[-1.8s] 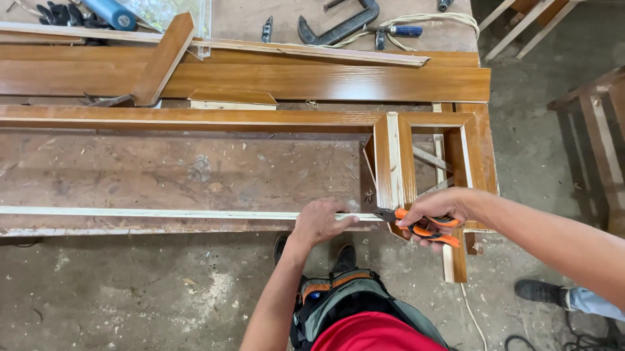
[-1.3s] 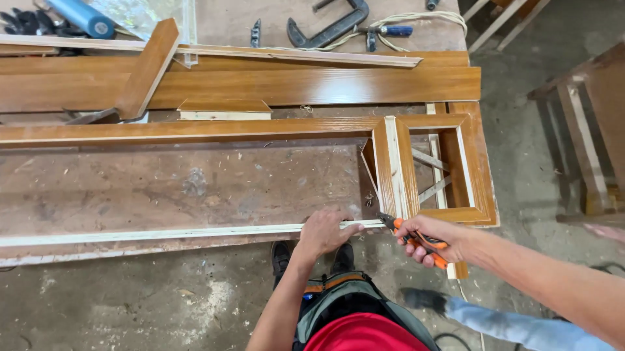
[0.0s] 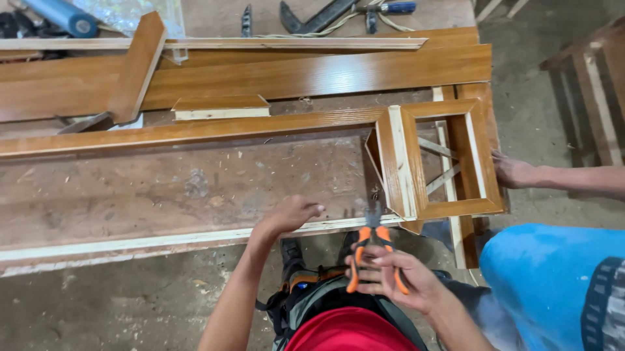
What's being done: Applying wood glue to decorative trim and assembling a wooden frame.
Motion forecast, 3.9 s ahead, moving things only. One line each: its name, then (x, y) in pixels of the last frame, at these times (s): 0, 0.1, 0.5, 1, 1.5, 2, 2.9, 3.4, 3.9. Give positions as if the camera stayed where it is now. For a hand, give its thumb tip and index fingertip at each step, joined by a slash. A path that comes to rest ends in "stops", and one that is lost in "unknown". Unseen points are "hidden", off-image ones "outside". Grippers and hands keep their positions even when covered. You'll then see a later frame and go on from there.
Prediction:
orange-handled pliers: (375, 248) (381, 249) (383, 262) (409, 268) (408, 276) (409, 275) (322, 227) (236, 188) (187, 166)
left hand: (321, 209)/(320, 208) (325, 213)/(323, 215) (336, 217)/(340, 214) (382, 224)/(388, 208) (379, 220)/(394, 216) (379, 225)/(401, 215) (227, 261)/(226, 244) (139, 306)/(138, 298) (20, 321)/(14, 308)
right hand: (378, 260)/(354, 250) (385, 261)/(361, 252) (385, 275)/(364, 266) (410, 286)/(386, 267) (409, 293)/(388, 275) (409, 298)/(389, 274) (317, 254)/(308, 234) unknown

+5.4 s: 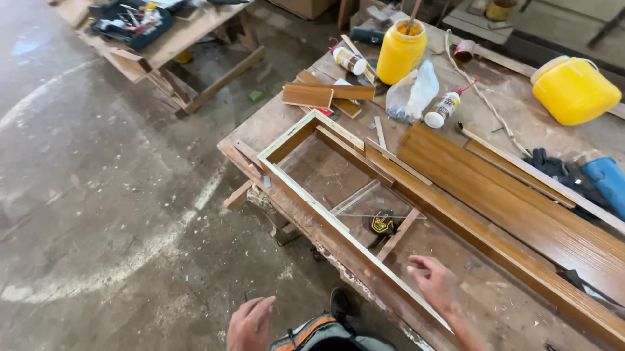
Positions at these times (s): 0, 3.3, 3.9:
right hand: (413, 272)/(414, 261) outside outside

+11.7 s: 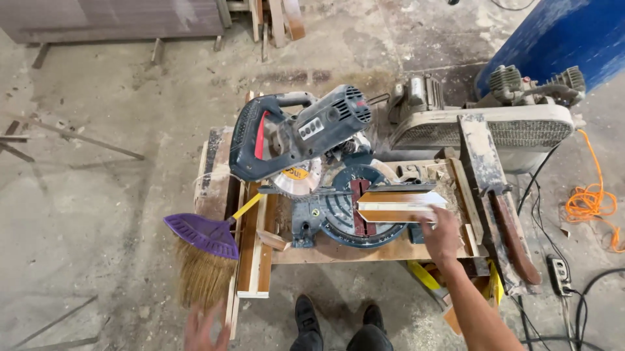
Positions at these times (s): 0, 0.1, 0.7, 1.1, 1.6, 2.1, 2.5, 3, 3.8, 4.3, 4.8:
short pointed wood trim piece with pale center strip: (400, 207) (405, 217) (404, 214) (400, 211) (390, 197) (383, 189) (378, 189) (379, 187) (379, 185) (377, 184) (385, 186)
miter saw with red trigger: (308, 141) (308, 141) (308, 141) (308, 135) (335, 169) (340, 166) (339, 166) (342, 164) (342, 162) (338, 161) (347, 160)
left hand: (226, 333)/(215, 316) (242, 276)/(229, 256) (284, 114)/(238, 82) (273, 120)/(271, 126) (303, 186)/(296, 176) (310, 190)/(302, 180) (309, 192)/(300, 183) (312, 191)/(304, 184) (312, 187)/(304, 180) (308, 187)/(300, 179) (316, 184)/(309, 179)
right hand: (424, 218)/(435, 207) (406, 236)/(404, 216) (405, 233)/(393, 211) (399, 229)/(389, 208) (389, 218)/(380, 196) (382, 211)/(375, 191) (382, 209)/(374, 189) (383, 206)/(375, 186) (382, 206)/(375, 186) (381, 205)/(373, 185) (388, 206)/(381, 186)

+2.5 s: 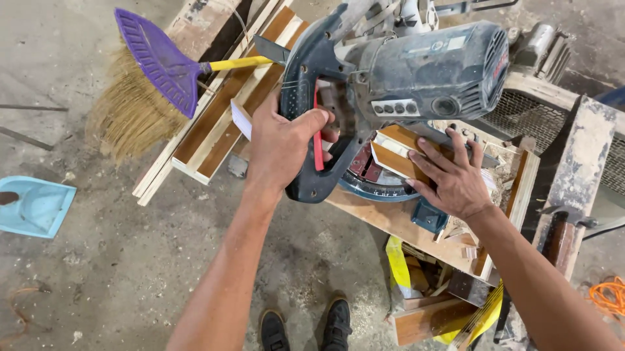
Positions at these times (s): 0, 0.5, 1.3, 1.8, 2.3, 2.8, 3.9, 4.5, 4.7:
miter saw with red trigger: (383, 98) (389, 96) (390, 93) (385, 90) (398, 95) (400, 97) (401, 103) (398, 104) (393, 97)
left hand: (322, 113)/(317, 97) (327, 114)/(321, 101) (329, 108)/(324, 94) (325, 106)/(320, 91) (338, 108)/(332, 97) (339, 110)/(335, 101) (340, 116)/(340, 127) (340, 118)/(340, 126) (333, 108)/(333, 120)
right hand: (410, 184)/(412, 155) (413, 181)/(416, 153) (411, 180)/(417, 153) (411, 179)/(415, 151) (419, 184)/(424, 156) (418, 187)/(425, 160) (417, 187)/(422, 160) stops

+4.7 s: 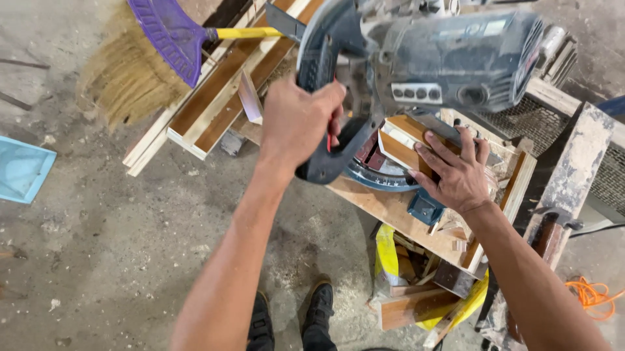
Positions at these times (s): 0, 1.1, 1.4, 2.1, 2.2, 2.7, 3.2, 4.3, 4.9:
miter saw with red trigger: (405, 80) (412, 82) (413, 83) (416, 80) (416, 80) (421, 83) stops
left hand: (340, 87)/(339, 101) (345, 90)/(345, 102) (347, 88)/(346, 102) (348, 87)/(347, 101) (348, 87)/(347, 101) (353, 92)/(352, 100) stops

